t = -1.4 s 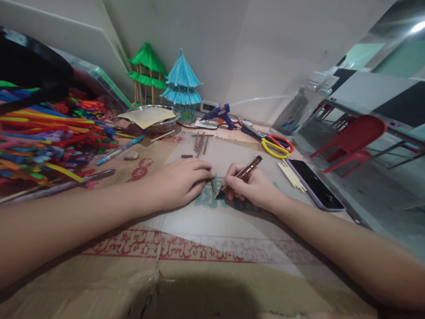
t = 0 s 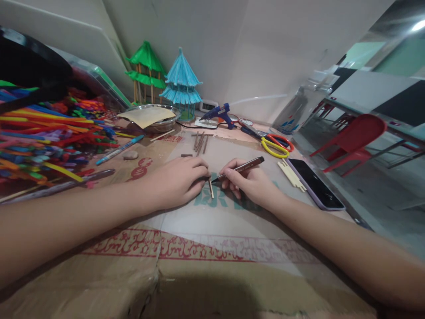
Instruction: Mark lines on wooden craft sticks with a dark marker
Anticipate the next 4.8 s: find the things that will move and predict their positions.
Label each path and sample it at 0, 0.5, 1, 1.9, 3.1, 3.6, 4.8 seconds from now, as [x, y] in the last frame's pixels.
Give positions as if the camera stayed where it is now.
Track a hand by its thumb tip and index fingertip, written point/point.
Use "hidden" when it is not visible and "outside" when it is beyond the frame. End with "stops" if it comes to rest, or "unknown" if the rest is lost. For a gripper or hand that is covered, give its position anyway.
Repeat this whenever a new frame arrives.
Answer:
brown marker pen: [239, 169] [237, 169] [237, 170] [237, 175] stops
right hand: [221, 170]/[224, 176] [220, 170]/[220, 174] [220, 171]/[221, 175] [219, 180]/[223, 184] [218, 182]/[223, 187] stops

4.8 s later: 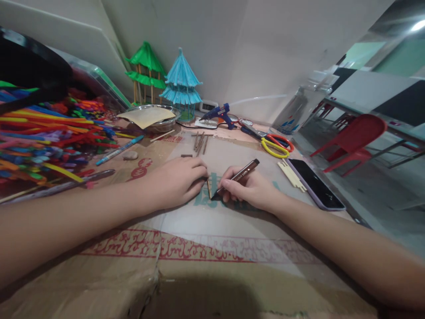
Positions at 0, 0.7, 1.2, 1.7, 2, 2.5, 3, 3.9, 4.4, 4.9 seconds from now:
right hand: [216, 184]/[221, 187] [217, 181]/[221, 185] [220, 176]/[219, 177] [221, 174]/[218, 176] [220, 174]/[218, 176] [220, 178]/[219, 180] [219, 179]/[219, 183] [219, 182]/[219, 187] [219, 179]/[219, 183] [219, 182]/[218, 186]

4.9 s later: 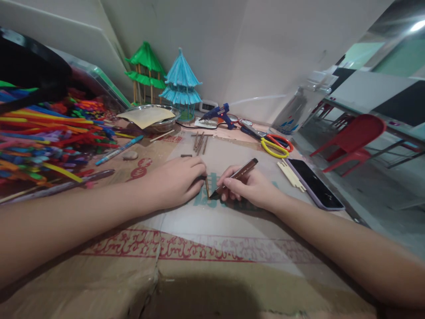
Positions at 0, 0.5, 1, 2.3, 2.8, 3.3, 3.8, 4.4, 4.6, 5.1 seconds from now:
brown marker pen: [235, 178] [235, 177] [234, 178] [234, 176] [234, 179] [244, 164] [241, 165] [235, 169] stops
left hand: [203, 181]/[204, 179] [203, 181]/[203, 179] [202, 181]/[202, 180] [203, 181]/[202, 181] [204, 181]/[202, 181] [202, 170]/[208, 158] [213, 200]/[212, 166] [212, 200]/[211, 168] [213, 201]/[212, 169] [214, 201]/[214, 173]
right hand: [219, 182]/[218, 186] [219, 182]/[219, 186] [219, 181]/[217, 185] [218, 179]/[215, 184] [218, 183]/[215, 187] [229, 162]/[226, 167] [229, 161]/[228, 165] [221, 170]/[223, 172] [222, 168]/[223, 169] [223, 165]/[224, 168]

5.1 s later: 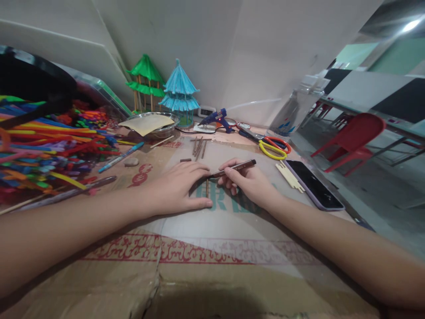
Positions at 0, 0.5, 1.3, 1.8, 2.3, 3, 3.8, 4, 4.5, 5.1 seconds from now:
brown marker pen: [231, 170] [230, 171] [232, 171] [233, 170] [231, 167] [232, 170] [234, 172] [234, 173] [245, 157] [244, 160]
brown-marked wooden stick: [207, 189] [207, 189] [207, 187] [208, 181] [209, 181] [209, 182] [210, 189] [209, 189] [213, 178] [215, 176]
left hand: [213, 204]/[213, 176] [212, 204]/[212, 176] [211, 204]/[212, 170] [208, 193]/[206, 192] [207, 193]/[205, 192] [207, 193]/[207, 194] [197, 184]/[211, 179] [197, 181]/[209, 179] [212, 201]/[215, 191] [157, 147]/[159, 150]
right hand: [221, 168]/[222, 171] [221, 169]/[221, 172] [220, 171]/[220, 175] [220, 168]/[221, 173] [221, 167]/[218, 166] [222, 170]/[218, 174] [224, 171]/[223, 177] [224, 172]/[223, 177] [242, 151]/[236, 157] [237, 158]/[227, 159]

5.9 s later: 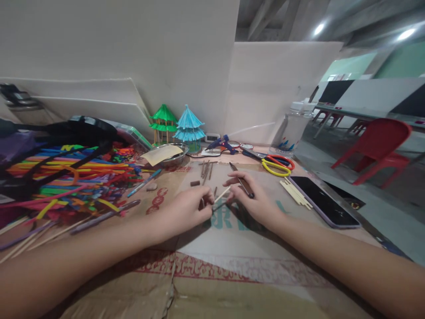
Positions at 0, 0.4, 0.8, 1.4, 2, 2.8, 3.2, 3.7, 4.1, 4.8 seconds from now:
pale wooden stick: [222, 195] [226, 205] stops
left hand: [209, 208]/[212, 207] [216, 207]/[216, 205] [201, 173]/[204, 173] [205, 169]/[202, 164] [204, 178]/[198, 176] [208, 205]/[200, 210] [209, 208]/[201, 213] [191, 168]/[201, 162] [189, 173]/[201, 166] [214, 212]/[203, 212]

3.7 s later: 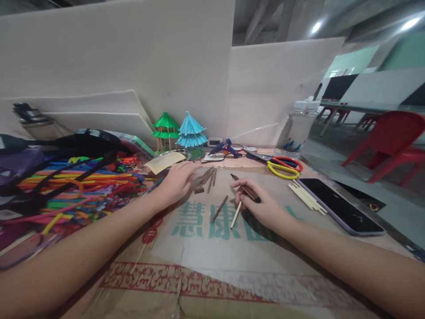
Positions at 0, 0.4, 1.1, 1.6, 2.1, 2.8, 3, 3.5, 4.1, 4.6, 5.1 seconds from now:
brown-marked wooden stick: [220, 209] [220, 209] [220, 209] [211, 196] [213, 179] stops
pale wooden stick: [236, 214] [235, 215] [235, 215] [235, 215] [236, 216] [234, 214] [229, 210] [226, 220] stops
left hand: [194, 175]/[204, 168] [192, 180]/[204, 171] [220, 221]/[209, 221] [208, 197]/[201, 205] [220, 209]/[212, 209] [235, 236]/[238, 234] [231, 230]/[232, 229] [226, 235]/[228, 228] [232, 238]/[227, 231] stops
right hand: [237, 195]/[233, 188] [236, 195]/[232, 188] [237, 195]/[233, 188] [238, 196]/[232, 188] [237, 197]/[232, 188] [233, 198]/[229, 188] [239, 183]/[232, 181] [236, 190]/[240, 195] [231, 192]/[237, 197] [232, 193]/[236, 197] [234, 197]/[238, 200]

